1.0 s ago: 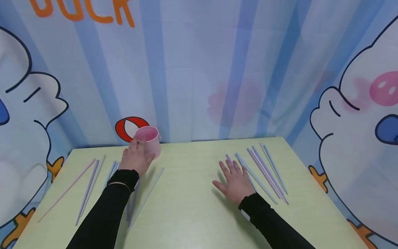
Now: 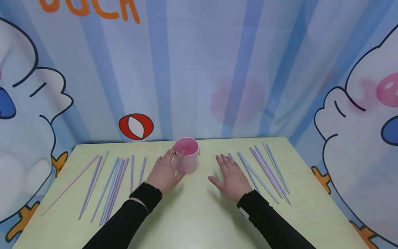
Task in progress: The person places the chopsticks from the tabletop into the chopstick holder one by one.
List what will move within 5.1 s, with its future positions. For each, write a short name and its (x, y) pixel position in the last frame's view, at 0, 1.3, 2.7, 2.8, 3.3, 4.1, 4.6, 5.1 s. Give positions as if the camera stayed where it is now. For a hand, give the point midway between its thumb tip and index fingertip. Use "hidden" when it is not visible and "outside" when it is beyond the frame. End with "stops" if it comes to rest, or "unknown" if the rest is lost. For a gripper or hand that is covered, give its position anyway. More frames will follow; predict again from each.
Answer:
pink chopstick holder cup: (187, 155) (197, 184) stops
light blue chopstick: hidden (152, 188) (155, 137) (160, 138) (177, 153) (186, 167) stops
left hand: (185, 158) (158, 175) (152, 124) (156, 125) (174, 140) (183, 155) (175, 157) (147, 165)
right hand: (212, 164) (197, 171) stops

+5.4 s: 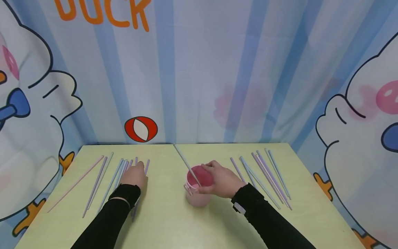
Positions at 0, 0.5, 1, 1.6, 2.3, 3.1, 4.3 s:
purple chopstick: (142, 188) (144, 188) (145, 185) (147, 158) (161, 143) (179, 157) (190, 167)
left hand: (148, 169) (149, 170) (150, 164) (147, 146) (158, 132) (175, 146) (186, 160)

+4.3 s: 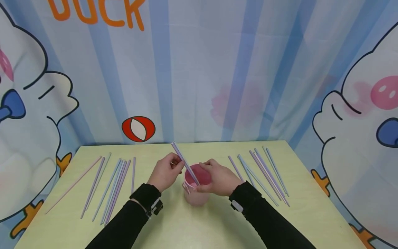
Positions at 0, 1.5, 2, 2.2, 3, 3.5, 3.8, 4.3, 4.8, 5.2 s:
purple chopstick: (132, 185) (133, 185) (133, 188) (136, 192) (148, 173) (154, 148) (159, 143) (169, 147) (178, 158) (183, 164)
left hand: (184, 159) (141, 171) (142, 171) (145, 172) (149, 153) (149, 134) (153, 130) (165, 136) (174, 146) (179, 152)

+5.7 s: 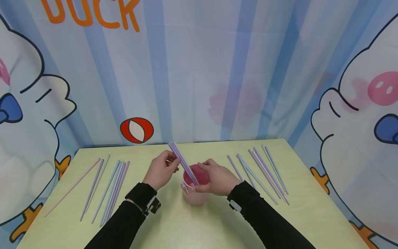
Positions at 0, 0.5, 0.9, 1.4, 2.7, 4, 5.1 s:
purple chopstick: (118, 192) (118, 192) (118, 192) (118, 191) (129, 198) (150, 154) (170, 154)
left hand: (180, 157) (174, 159) (149, 166) (129, 173) (140, 175) (147, 137) (166, 142)

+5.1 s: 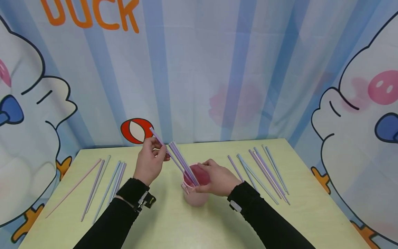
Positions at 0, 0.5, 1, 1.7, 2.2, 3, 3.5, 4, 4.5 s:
purple chopstick: (170, 154) (181, 164) (185, 166) (185, 166) hidden hidden hidden hidden hidden
purple chopstick: (116, 193) (116, 193) (116, 193) (116, 193) (116, 193) (116, 193) (118, 194) (126, 195) (136, 192)
left hand: (166, 142) (176, 152) (180, 156) (164, 159) (134, 169) (126, 177) (128, 177) (135, 176) (144, 174)

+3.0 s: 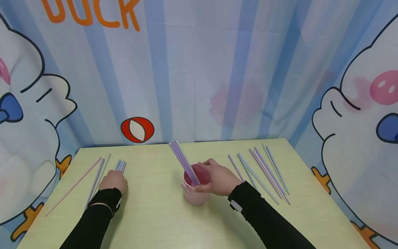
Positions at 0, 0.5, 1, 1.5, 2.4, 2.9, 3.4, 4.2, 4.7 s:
purple chopstick: (116, 192) (118, 193) (126, 195) (137, 191) (149, 153) (157, 143) (168, 151) (182, 165) (184, 166)
left hand: (126, 176) (128, 176) (135, 176) (144, 173) (146, 138) (151, 130) (164, 138) (178, 155) (179, 158)

